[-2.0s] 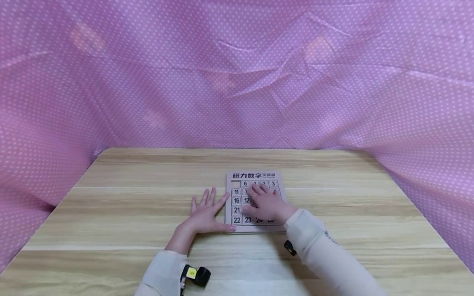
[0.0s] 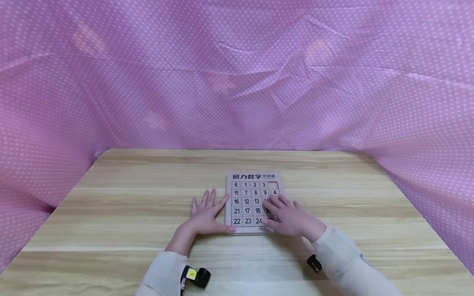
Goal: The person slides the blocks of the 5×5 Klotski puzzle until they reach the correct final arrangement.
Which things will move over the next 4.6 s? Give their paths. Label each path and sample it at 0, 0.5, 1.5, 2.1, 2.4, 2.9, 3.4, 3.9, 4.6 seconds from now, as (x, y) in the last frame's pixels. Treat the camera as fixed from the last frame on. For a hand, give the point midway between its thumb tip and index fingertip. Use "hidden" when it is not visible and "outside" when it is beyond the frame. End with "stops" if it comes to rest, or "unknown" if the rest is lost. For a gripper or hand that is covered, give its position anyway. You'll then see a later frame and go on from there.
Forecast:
number 15 tile: (282, 222) (283, 222) (280, 212) stops
number 20 tile: (271, 222) (271, 222) (271, 222) (271, 222) (271, 222) (281, 222) stops
number 22 tile: (237, 221) (237, 221) (237, 221) (238, 222) (242, 223) (247, 224) stops
right hand: (259, 211) (276, 231) (273, 219) (232, 233) unknown

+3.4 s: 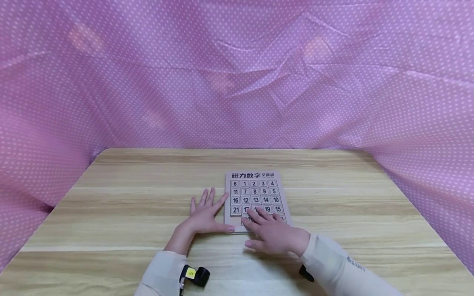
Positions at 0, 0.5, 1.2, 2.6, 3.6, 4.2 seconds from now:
number 6 tile: (235, 183) (235, 183) hidden (237, 193) stops
number 21 tile: (236, 210) hidden hidden (238, 222) stops
number 16 tile: (236, 200) (236, 200) hidden (237, 212) stops
number 11 tile: (236, 192) (235, 191) hidden (237, 202) stops
right hand: (239, 229) (228, 199) unknown

